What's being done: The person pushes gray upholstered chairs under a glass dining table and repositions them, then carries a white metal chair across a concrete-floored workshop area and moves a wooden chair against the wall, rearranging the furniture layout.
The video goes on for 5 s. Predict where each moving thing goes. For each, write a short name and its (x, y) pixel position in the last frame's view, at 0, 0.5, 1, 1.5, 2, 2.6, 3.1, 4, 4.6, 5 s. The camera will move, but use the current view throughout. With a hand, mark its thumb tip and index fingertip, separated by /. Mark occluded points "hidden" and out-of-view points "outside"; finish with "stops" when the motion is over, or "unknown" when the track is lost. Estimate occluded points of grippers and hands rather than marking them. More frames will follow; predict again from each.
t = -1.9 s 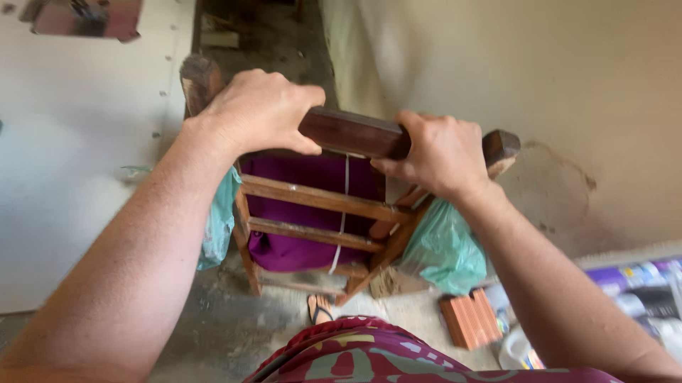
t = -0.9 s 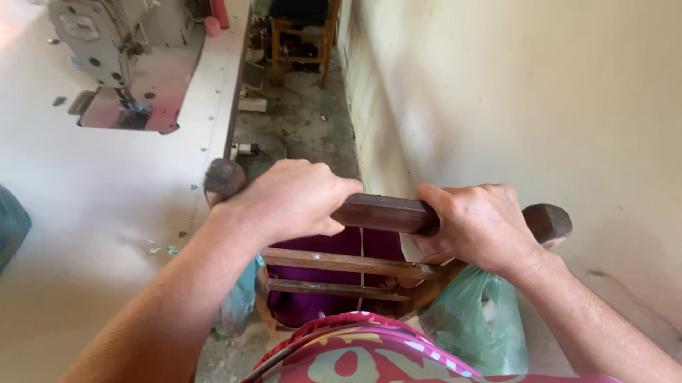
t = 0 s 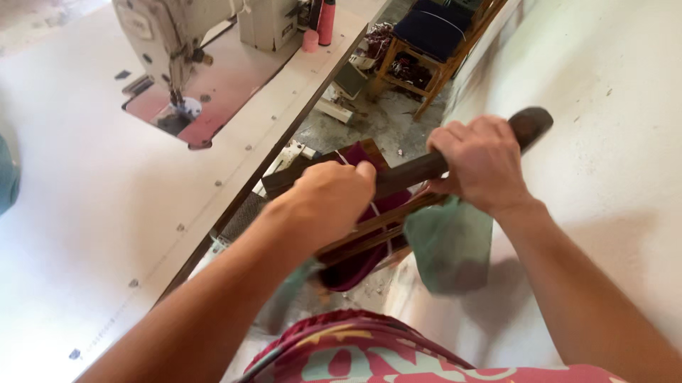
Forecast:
wooden chair with purple cushion: (373, 213) (421, 197) (426, 207) (435, 217) (449, 230) (439, 217) (432, 220) (442, 221) (424, 213) (412, 213)
left hand: (352, 200)/(354, 182) (518, 223)/(473, 196) (440, 248)/(453, 210) (477, 251)/(496, 212) (514, 289)/(514, 248) (467, 263)/(474, 228) (339, 219)/(335, 209) (320, 236)/(312, 231) (296, 253)/(290, 262) (313, 245)/(299, 230)
right hand: (429, 179)/(435, 154) (527, 143)/(520, 127) (465, 190)/(475, 173) (434, 231)/(449, 215) (461, 262)/(482, 233) (453, 237)/(444, 232) (433, 255)/(444, 249) (486, 233)/(527, 237) (465, 221)/(491, 215) (438, 230)/(481, 208)

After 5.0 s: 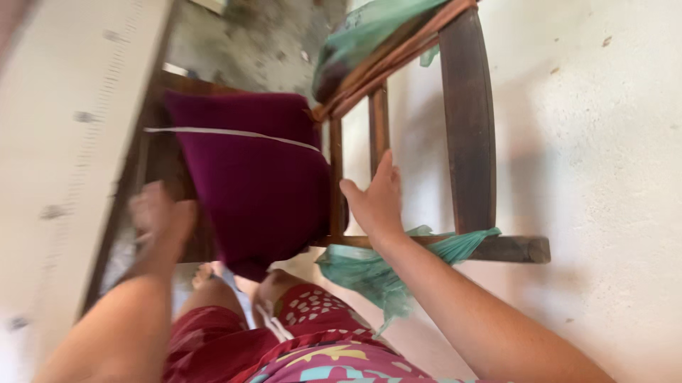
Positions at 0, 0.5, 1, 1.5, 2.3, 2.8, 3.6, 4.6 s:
wooden chair with purple cushion: (309, 170) (234, 365) stops
left hand: (189, 207)/(161, 190) (197, 284)/(204, 260) outside outside outside outside outside outside
right hand: (343, 183)/(388, 147) (124, 213)/(111, 205) outside outside outside outside outside outside

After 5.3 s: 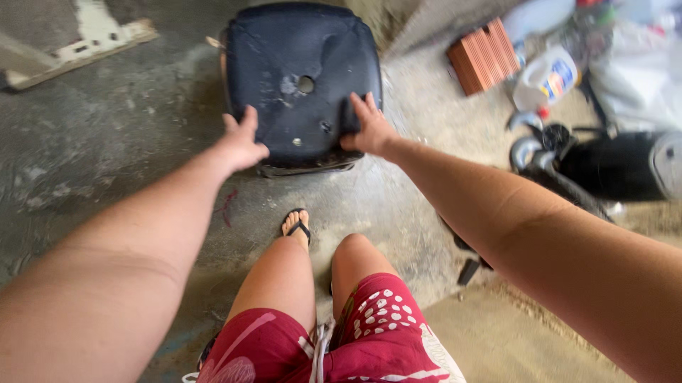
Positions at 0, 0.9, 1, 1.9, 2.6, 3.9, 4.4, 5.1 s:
black plastic stool: (304, 87) (245, 25) (245, 21) (246, 10) (246, 10) (246, 10) hidden hidden
left hand: (270, 152)/(248, 103) (227, 78)/(220, 29) (235, 83)/(225, 34) (207, 31)/outside outside unknown
right hand: (343, 146)/(353, 92) (289, 57)/(265, 4) (297, 58)/(275, 15) (269, 0)/outside outside unknown

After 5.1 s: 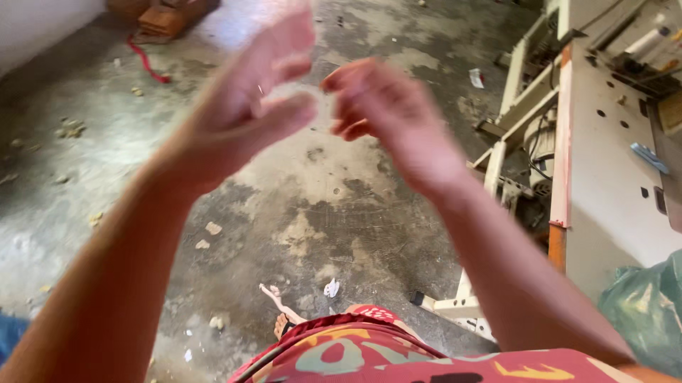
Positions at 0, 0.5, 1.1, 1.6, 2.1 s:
left hand: (326, 109)/(319, 21) outside outside (424, 64)/(436, 35) outside

